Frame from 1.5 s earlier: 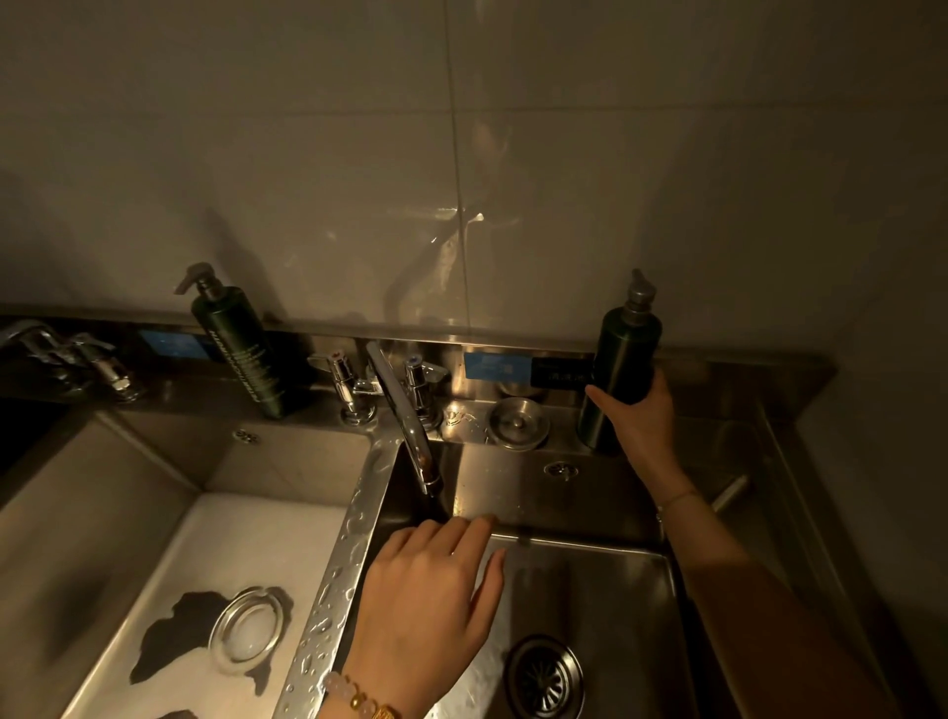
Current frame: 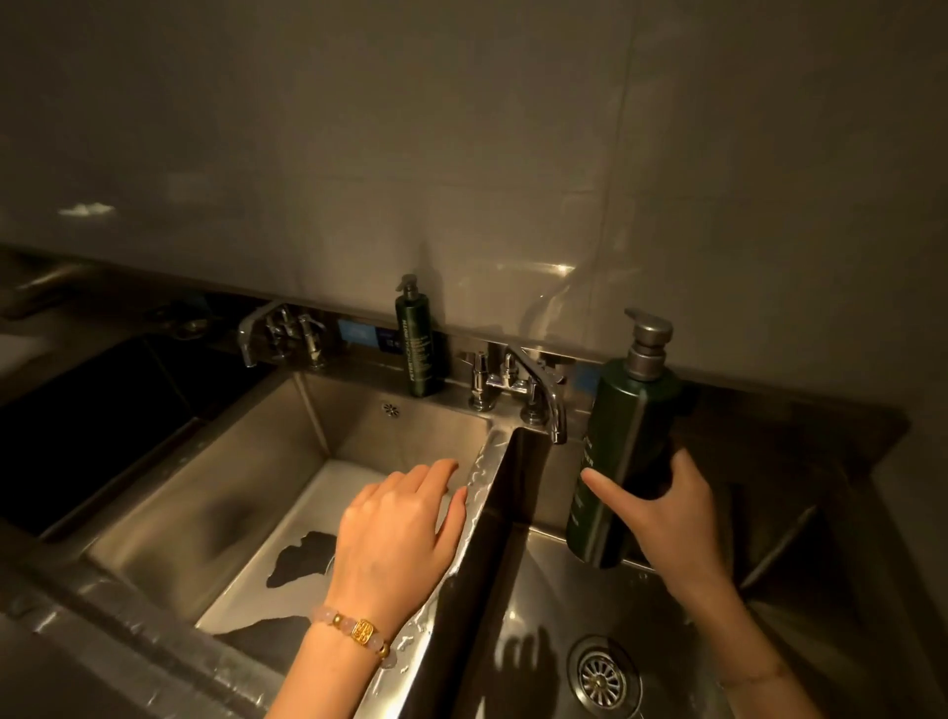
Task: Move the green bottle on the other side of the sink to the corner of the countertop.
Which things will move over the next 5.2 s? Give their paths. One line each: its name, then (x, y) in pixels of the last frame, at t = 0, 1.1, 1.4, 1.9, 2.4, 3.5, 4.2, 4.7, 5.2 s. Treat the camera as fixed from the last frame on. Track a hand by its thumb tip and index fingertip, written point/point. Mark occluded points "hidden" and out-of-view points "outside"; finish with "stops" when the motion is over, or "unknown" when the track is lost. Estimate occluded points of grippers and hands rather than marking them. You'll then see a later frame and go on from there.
green pump bottle: (622, 452) (425, 366) (441, 360) (449, 360) (456, 359) (408, 405) (195, 526) outside outside
green pump bottle with lettering: (416, 340) (416, 340) (416, 333) (419, 337) (404, 347) (239, 396) outside hidden hidden
left hand: (465, 488)/(458, 476) (375, 365)/(377, 352) (424, 354)/(400, 331) (433, 350)/(411, 332) (419, 361)/(399, 341) (283, 408)/(247, 368) outside unknown
right hand: (582, 480)/(619, 445) (399, 387)/(422, 354) (415, 380)/(441, 347) (422, 378)/(450, 349) (430, 378)/(454, 347) (374, 430)/(404, 391) (148, 576)/(185, 499) outside outside

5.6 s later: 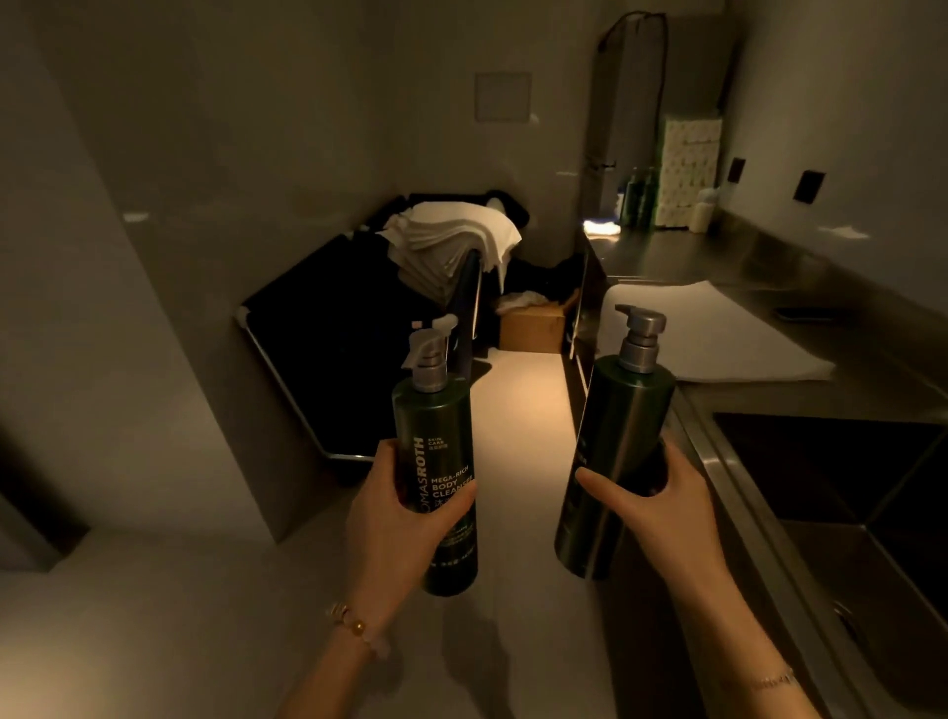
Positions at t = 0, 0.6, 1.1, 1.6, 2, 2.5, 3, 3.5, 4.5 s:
green pump bottle: (613, 457) (605, 307) (574, 243) (563, 221) (566, 194) (570, 186) (567, 174) (590, 179) (640, 188)
green pump bottle with lettering: (437, 476) (511, 314) (513, 248) (509, 215) (523, 196) (532, 186) (536, 171) (559, 175) (617, 186)
left hand: (479, 493)/(434, 443) (533, 325)/(509, 298) (528, 256)/(511, 239) (522, 217)/(509, 211) (534, 200)/(521, 192) (542, 188)/(532, 183) (544, 172)/(537, 169) (565, 175)/(561, 174) (620, 188)/(620, 184)
right hand: (577, 479)/(617, 427) (584, 319)/(605, 294) (559, 251)/(574, 236) (552, 227)/(564, 216) (556, 200)/(565, 191) (561, 191)/(568, 184) (558, 178)/(566, 172) (581, 182)/(590, 177) (633, 192)/(642, 186)

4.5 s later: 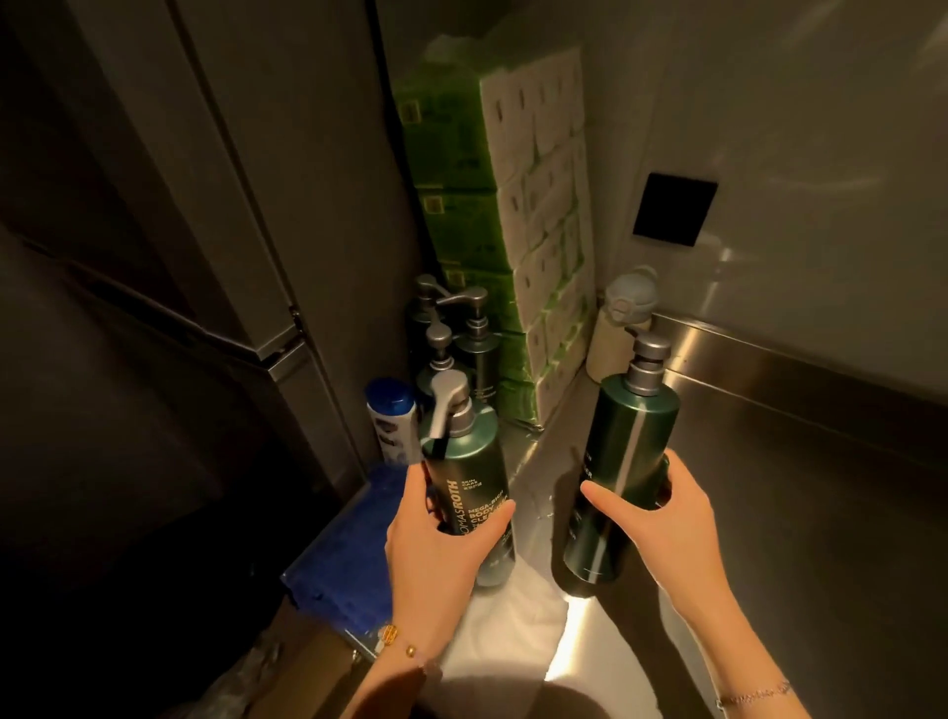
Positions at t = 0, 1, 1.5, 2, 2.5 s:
green pump bottle: (621, 468) (600, 434) (555, 405) (534, 395) (531, 391)
green pump bottle with lettering: (468, 486) (495, 450) (494, 448) stops
left hand: (518, 510)/(462, 460) (526, 468)/(484, 439) (524, 466)/(478, 440) (522, 459)/(474, 449) (525, 463)/(472, 440)
right hand: (580, 488)/(617, 452) (567, 448)/(602, 413) (527, 429)/(555, 391) (514, 436)/(528, 395) (514, 436)/(528, 395)

